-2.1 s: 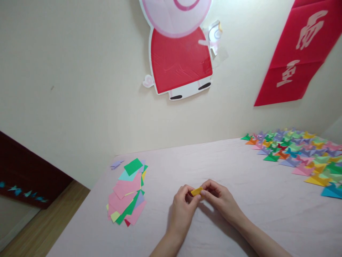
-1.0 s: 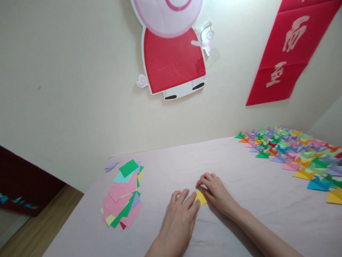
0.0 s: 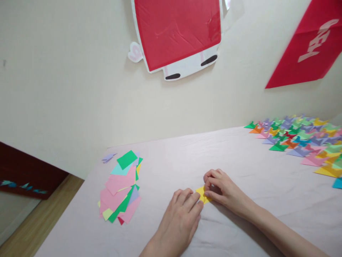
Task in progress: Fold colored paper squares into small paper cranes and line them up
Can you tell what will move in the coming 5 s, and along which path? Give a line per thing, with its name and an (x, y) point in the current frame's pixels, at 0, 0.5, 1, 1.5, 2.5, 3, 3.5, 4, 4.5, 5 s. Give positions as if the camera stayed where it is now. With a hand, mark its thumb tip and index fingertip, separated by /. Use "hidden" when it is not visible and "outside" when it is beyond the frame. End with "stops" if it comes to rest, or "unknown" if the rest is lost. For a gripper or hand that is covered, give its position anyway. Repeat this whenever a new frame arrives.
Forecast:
yellow folded origami paper: (203, 195) (202, 195) (202, 195) (203, 195) (204, 200) (201, 202) (199, 200) stops
left hand: (199, 215)/(206, 208) (200, 215)/(208, 206) (201, 215)/(208, 206) (200, 215)/(209, 206) (204, 218)/(212, 204) (199, 213)/(204, 208) (194, 202)/(199, 207) (191, 200)/(195, 203) (191, 201)/(195, 202) (189, 200)/(195, 198)
right hand: (206, 190)/(207, 194) (205, 190)/(206, 194) (205, 189)/(207, 193) (211, 195)/(205, 190) (213, 203)/(209, 207) (208, 197)/(204, 204) (206, 200)/(203, 204) stops

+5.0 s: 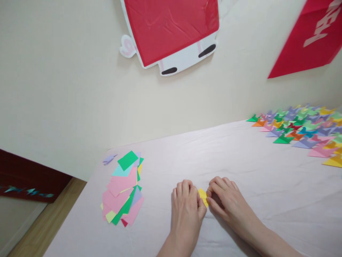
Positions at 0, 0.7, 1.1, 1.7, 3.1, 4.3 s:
left hand: (193, 199)/(199, 197) (193, 199)/(199, 196) (192, 200)/(199, 197) (194, 208)/(199, 197) (193, 195)/(201, 195) (199, 220)/(206, 215)

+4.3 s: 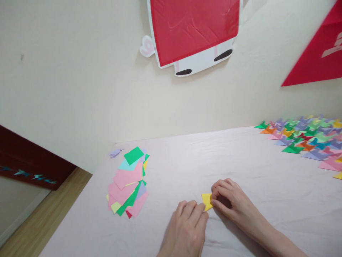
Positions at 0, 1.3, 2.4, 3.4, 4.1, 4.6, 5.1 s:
yellow folded origami paper: (207, 201) (207, 199) (210, 197) (209, 204) (198, 199) (199, 196) (197, 194)
left hand: (202, 219)/(209, 215) (207, 222)/(211, 208) (210, 222)/(211, 206) (202, 212)/(218, 199) (198, 202)/(200, 195) (194, 198)/(199, 203) (191, 193)/(194, 197)
right hand: (214, 199)/(215, 204) (214, 198)/(212, 200) (219, 203)/(215, 203) (217, 209)/(207, 202) (208, 202)/(199, 203) (206, 200)/(200, 200) (203, 192)/(203, 198)

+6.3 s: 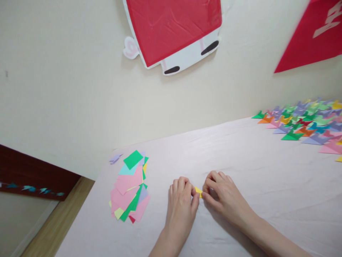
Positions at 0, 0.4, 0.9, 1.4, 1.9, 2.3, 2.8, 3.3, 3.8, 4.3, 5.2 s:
right hand: (204, 191)/(205, 196) (207, 191)/(207, 196) (205, 190)/(202, 194) (211, 195)/(207, 200) (212, 202)/(200, 199) (217, 203)/(204, 200) (212, 206)/(200, 202) (217, 204)/(204, 200) (219, 204)/(203, 197) (217, 208)/(202, 196) (214, 210)/(201, 198)

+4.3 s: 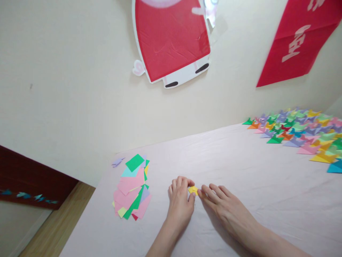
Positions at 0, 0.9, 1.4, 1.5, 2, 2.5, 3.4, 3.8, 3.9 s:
yellow folded origami paper: (193, 191) (195, 190) (196, 192) (197, 191) (195, 185) (198, 183) (202, 184) stops
left hand: (190, 193)/(194, 188) (189, 194)/(195, 189) (189, 194)/(196, 189) (190, 195)/(197, 189) (192, 183)/(195, 188) (197, 176)/(197, 182) (199, 178)/(199, 182) (200, 180)/(200, 183) (199, 182)/(200, 183)
right hand: (213, 204)/(199, 193) (210, 205)/(198, 195) (213, 197)/(206, 196) (209, 191)/(204, 193) (201, 185)/(199, 187) (200, 178)/(201, 184) (203, 178)/(202, 183) (204, 178)/(204, 182) (206, 176)/(206, 181)

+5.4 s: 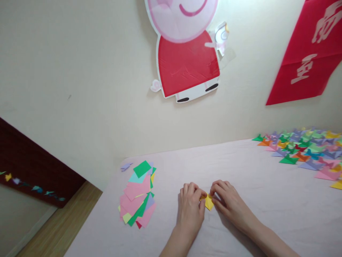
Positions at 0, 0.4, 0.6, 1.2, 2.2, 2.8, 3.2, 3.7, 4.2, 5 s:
yellow folded origami paper: (208, 202) (207, 202) (207, 202) (211, 202) (209, 200) (208, 200) (210, 201) (207, 201) (207, 201) (205, 192)
left hand: (201, 200)/(207, 198) (200, 206)/(208, 201) (202, 204)/(209, 201) (206, 197)/(207, 200) (204, 193)/(206, 196) (204, 195)/(206, 195) (206, 195)/(206, 197) (201, 191)/(205, 193) (206, 192)/(206, 194) (202, 196)/(204, 190)
right hand: (213, 197)/(211, 200) (212, 200)/(211, 204) (212, 200)/(211, 204) (214, 195)/(213, 200) (210, 194)/(209, 195) (209, 192)/(210, 198) (209, 192)/(209, 198) (210, 193)/(209, 197) (206, 193)/(209, 196) (209, 190)/(205, 191)

